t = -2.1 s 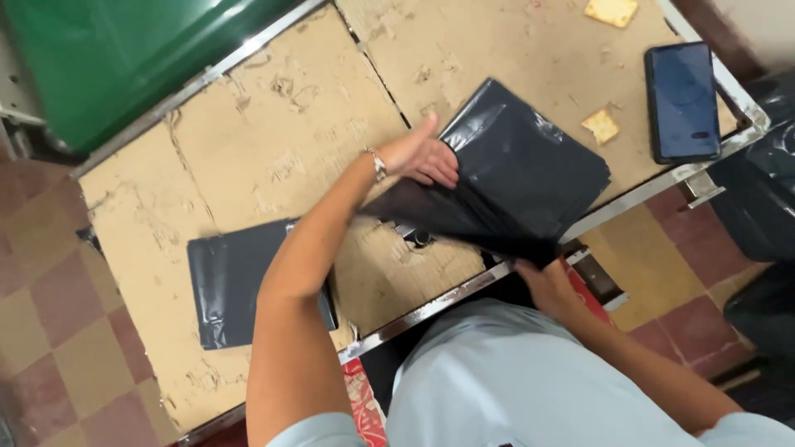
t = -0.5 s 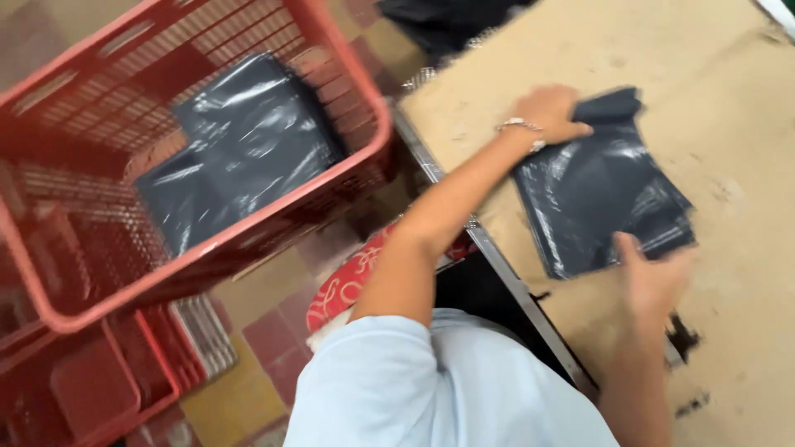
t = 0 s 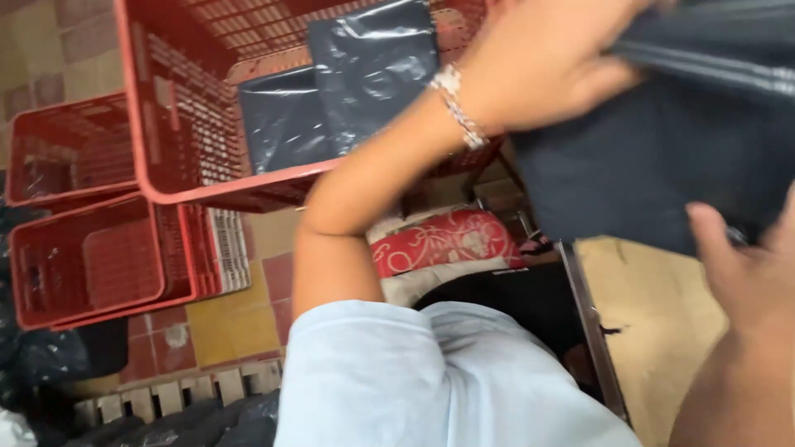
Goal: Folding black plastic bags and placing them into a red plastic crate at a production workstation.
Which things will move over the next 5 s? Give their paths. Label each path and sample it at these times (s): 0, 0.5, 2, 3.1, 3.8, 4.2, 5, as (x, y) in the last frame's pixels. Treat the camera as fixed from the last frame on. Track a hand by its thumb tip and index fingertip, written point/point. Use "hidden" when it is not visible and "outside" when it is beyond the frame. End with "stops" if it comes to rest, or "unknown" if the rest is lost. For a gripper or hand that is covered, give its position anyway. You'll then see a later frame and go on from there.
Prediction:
right hand: (694, 207)/(760, 178) (313, 134)/(285, 88) (639, 399)/(634, 392) outside outside outside outside

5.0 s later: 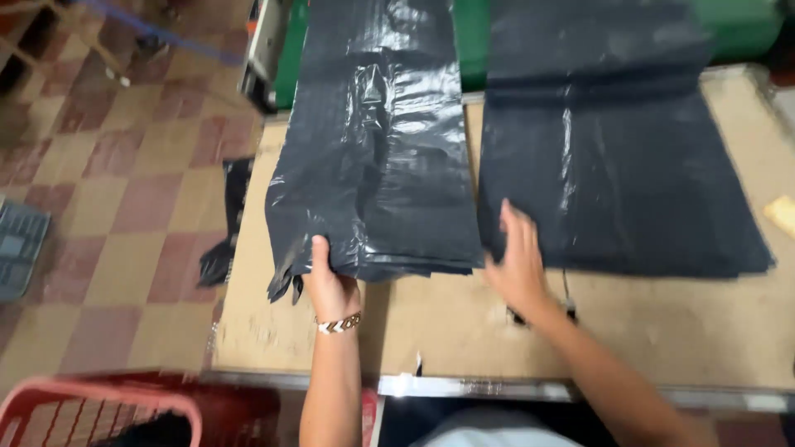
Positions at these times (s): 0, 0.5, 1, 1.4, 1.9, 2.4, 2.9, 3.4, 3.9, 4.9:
stack of long black plastic bags: (375, 149) (345, 370) (371, 213) (356, 216) (354, 221) (347, 232) (373, 227) stops
stack of wide black plastic bags: (609, 149) (589, 150) stops
left hand: (317, 228)/(313, 224) outside (299, 266)/(273, 280) (291, 294)/(285, 297) (289, 298)/(287, 303) (312, 295)/(290, 281) (382, 226)/(351, 205) (392, 222)/(373, 200) (380, 210)/(366, 199) (346, 195)/(360, 193)
right hand: (489, 254)/(506, 202) (464, 425)/(462, 424) (458, 174)/(463, 175) (470, 270)/(488, 234) (465, 273)/(478, 240) (437, 295)/(437, 261) (437, 180)/(445, 163) (427, 153)/(454, 121) (421, 148)/(438, 131) (421, 140)/(428, 124)

